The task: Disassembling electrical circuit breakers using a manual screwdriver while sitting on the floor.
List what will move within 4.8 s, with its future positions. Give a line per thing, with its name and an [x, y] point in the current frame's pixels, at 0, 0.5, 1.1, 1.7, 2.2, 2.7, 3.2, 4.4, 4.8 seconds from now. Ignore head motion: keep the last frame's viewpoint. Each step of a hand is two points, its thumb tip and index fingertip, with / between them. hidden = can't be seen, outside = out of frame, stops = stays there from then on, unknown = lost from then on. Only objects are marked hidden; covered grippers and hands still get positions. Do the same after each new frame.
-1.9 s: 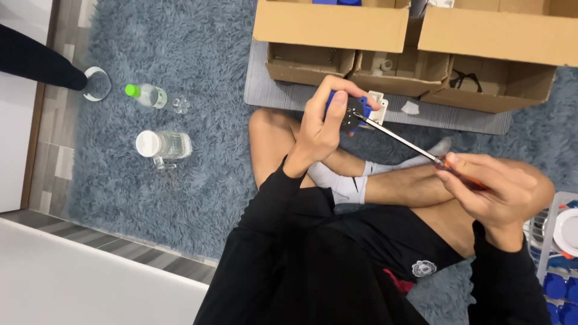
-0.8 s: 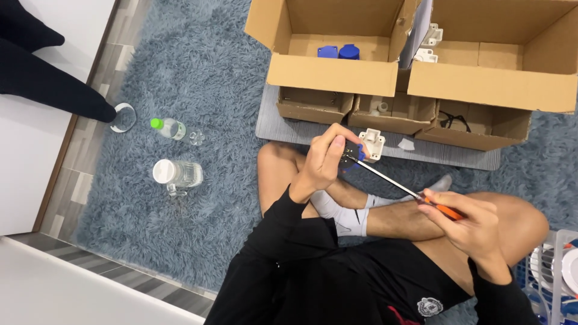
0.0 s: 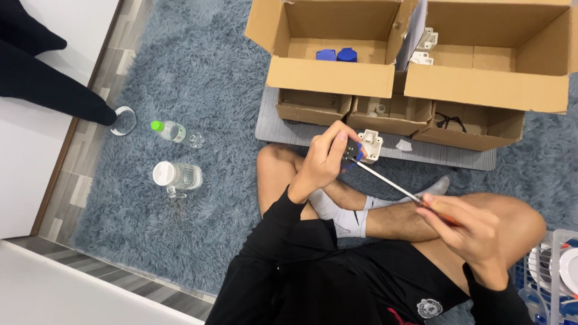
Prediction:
orange-handled screwdriver: [415, 199] [412, 197] [413, 196] [411, 197] [412, 196] [406, 197] [387, 205] [356, 188] [356, 188]
blue and black socket insert: [352, 151] [349, 150] [352, 149] [352, 147] [353, 150] [352, 151] [323, 154] [348, 183] [350, 190]
left hand: [345, 135]/[357, 141] [340, 136]/[351, 141] [343, 133]/[356, 139] [346, 133]/[357, 136] [348, 133]/[357, 141] [344, 133]/[357, 141] [315, 138]/[327, 142] [343, 174]/[356, 170] [348, 177]/[357, 176]
right hand: [421, 212]/[430, 200] [423, 214]/[434, 202] [424, 212]/[434, 201] [417, 213]/[428, 204] [424, 210]/[430, 201] [420, 212]/[425, 203] [402, 224]/[402, 206] [340, 209]/[361, 167] [342, 199]/[345, 166]

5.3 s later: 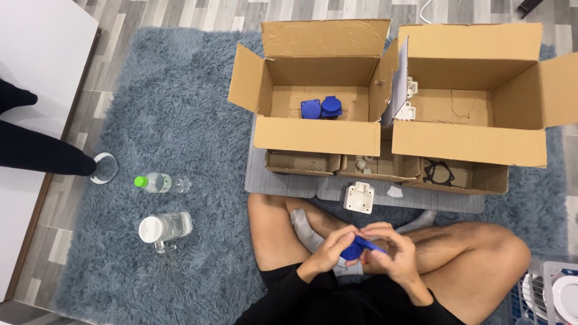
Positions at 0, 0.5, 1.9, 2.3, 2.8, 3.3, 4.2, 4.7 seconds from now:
blue and black socket insert: [356, 248] [352, 248] [353, 249] [354, 248] [352, 240] [352, 238] [349, 230] [348, 230]
left hand: [353, 235]/[365, 243] [351, 235]/[360, 247] [347, 233]/[360, 242] [347, 232]/[358, 239] [350, 241]/[358, 223] [360, 256]/[358, 219] [350, 241]/[350, 217] [345, 235]/[346, 211]
right hand: [372, 254]/[366, 235] [371, 257]/[365, 237] [372, 255]/[367, 235] [357, 266]/[360, 235] [351, 258]/[361, 226] [367, 242]/[365, 227] [363, 246]/[363, 222] [364, 247]/[361, 238]

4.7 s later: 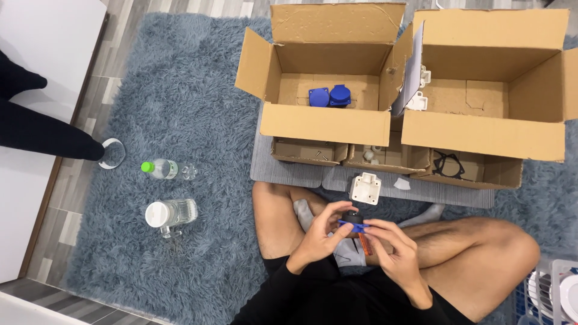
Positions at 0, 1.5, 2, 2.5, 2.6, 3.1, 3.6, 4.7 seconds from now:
blue and black socket insert: [353, 223] [354, 183] [340, 81] [351, 108] stops
left hand: [349, 228]/[350, 203] [354, 201]/[352, 175] [346, 90]/[340, 71] [372, 203]/[366, 181] [373, 207]/[362, 180] [374, 208]/[363, 176] [363, 209]/[353, 174] [362, 204]/[347, 176]
right hand: [368, 240]/[365, 230] [374, 237]/[378, 210] [378, 237]/[382, 214] [384, 204]/[388, 192] [385, 203]/[387, 193] [393, 200]/[395, 190] [394, 200]/[395, 195] [366, 194]/[363, 191]

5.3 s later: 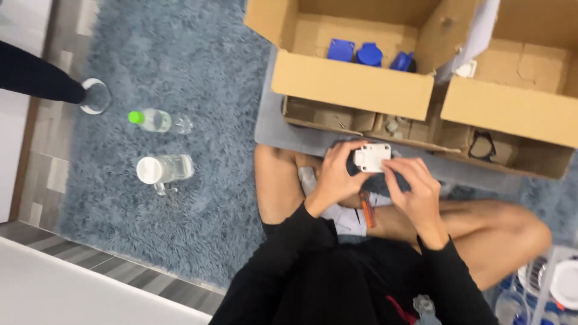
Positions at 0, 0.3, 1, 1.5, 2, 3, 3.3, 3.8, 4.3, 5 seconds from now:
left hand: [376, 174]/[366, 142] [375, 174]/[367, 143] [375, 179]/[370, 148] stops
right hand: [386, 165]/[384, 162] [388, 166]/[384, 164] [393, 163]/[390, 157] [388, 152]/[387, 150] [383, 154]/[381, 152] [381, 149]/[375, 146] [381, 153]/[377, 152] stops

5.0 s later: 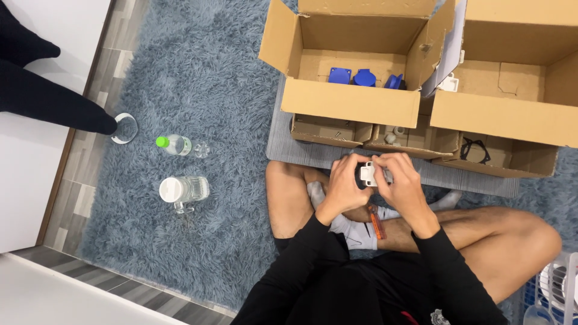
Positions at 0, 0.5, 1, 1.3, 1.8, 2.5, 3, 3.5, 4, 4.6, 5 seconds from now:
white plastic socket housing: [369, 174] [370, 174] [372, 175] [377, 175] [378, 178] [382, 180] [384, 180] [384, 176] [386, 175] [382, 181] [367, 190]
small white wipe: hidden hidden hidden hidden [402, 175] [409, 187] [401, 178] [402, 168] [410, 171] [419, 175] [431, 172]
left hand: [368, 190]/[369, 162] [369, 190]/[370, 162] [371, 190]/[370, 162] [381, 193]/[372, 163] [382, 196]/[384, 163] [382, 197]/[376, 164] [384, 196]/[377, 166] [384, 191]/[377, 163] [388, 195]/[381, 164] [386, 198]/[377, 168] [371, 201]/[366, 167]
right hand: [378, 164]/[374, 162] [379, 163]/[375, 162] [383, 166]/[379, 164] [396, 172]/[394, 167] [399, 178]/[397, 174] [413, 185]/[415, 179] [402, 177]/[402, 173] [406, 166]/[404, 163] [402, 164]/[398, 160] [421, 172]/[423, 165] [429, 175]/[426, 174]

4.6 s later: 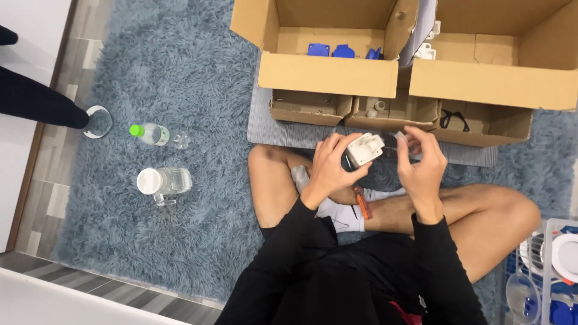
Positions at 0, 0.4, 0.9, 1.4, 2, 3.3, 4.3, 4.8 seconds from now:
white plastic socket housing: [365, 149] [350, 157] [367, 172] [365, 176] [362, 177] stops
small white wipe: [400, 137] [412, 136] [417, 138] stops
left hand: [370, 166]/[360, 135] [354, 168]/[348, 133] [369, 189]/[365, 167] [366, 194]/[362, 157] [358, 183]/[360, 160] [363, 197]/[365, 169] [365, 199]/[365, 170] [357, 188]/[358, 158]
right hand: [402, 137]/[404, 129] [411, 141]/[408, 140] [382, 171]/[372, 155] [374, 188]/[376, 158] [365, 195]/[367, 174] [373, 192]/[377, 160] [377, 186]/[371, 162] [362, 198]/[369, 166]

